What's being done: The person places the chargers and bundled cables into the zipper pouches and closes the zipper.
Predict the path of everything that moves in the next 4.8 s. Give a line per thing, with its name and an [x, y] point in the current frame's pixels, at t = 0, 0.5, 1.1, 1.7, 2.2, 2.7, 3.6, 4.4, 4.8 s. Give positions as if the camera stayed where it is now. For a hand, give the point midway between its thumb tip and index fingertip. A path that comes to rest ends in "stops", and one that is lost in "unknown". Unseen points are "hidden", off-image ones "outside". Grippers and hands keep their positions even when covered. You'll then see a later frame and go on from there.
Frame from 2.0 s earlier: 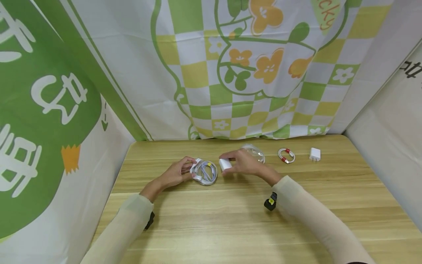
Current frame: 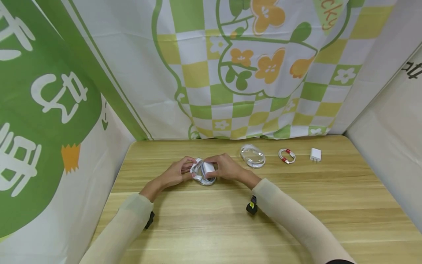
left hand: [192, 168] [191, 168] [191, 168] [191, 168] [192, 167] [194, 165] [197, 161] [201, 164] [202, 165]
right hand: [198, 169] [198, 169] [203, 169] [204, 170] [204, 169] [205, 168] [208, 161] [206, 165] [208, 166]

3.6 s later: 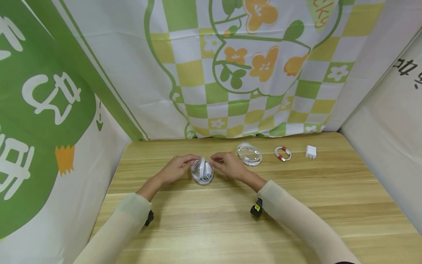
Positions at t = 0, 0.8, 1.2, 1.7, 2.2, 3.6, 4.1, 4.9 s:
left hand: [193, 160] [198, 163] [199, 164] [200, 165] [199, 166] [200, 169] stops

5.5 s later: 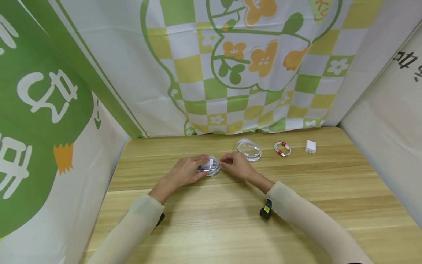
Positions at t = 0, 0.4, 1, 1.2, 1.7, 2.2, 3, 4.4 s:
right hand: [214, 162] [213, 169] [209, 174] [207, 175] [207, 175] [209, 173] [213, 170] [216, 160]

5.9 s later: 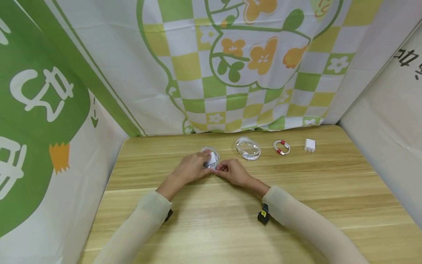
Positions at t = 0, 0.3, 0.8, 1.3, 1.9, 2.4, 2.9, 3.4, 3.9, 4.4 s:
right hand: [210, 172] [211, 171] [212, 169] [215, 163] [215, 156] [214, 155] [215, 157] [214, 162] stops

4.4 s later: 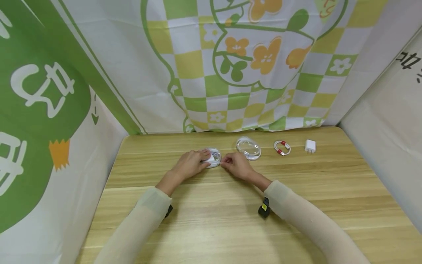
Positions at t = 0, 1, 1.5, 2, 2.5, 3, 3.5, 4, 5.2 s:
left hand: [205, 158] [205, 159] [205, 160] [200, 156] [198, 154] [203, 158] stops
right hand: [215, 163] [217, 157] [216, 156] [215, 162] [210, 166] [207, 167] [209, 166] [212, 162] [211, 159]

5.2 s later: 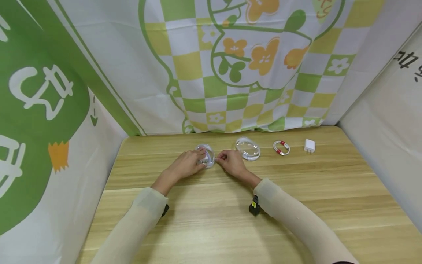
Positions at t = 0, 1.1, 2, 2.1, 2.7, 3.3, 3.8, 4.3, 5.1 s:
left hand: [201, 159] [206, 153] [227, 142] [228, 142] [237, 141] [242, 142] [245, 141] [244, 144] [240, 149]
right hand: [211, 159] [217, 158] [246, 144] [249, 143] [262, 142] [269, 143] [271, 146] stops

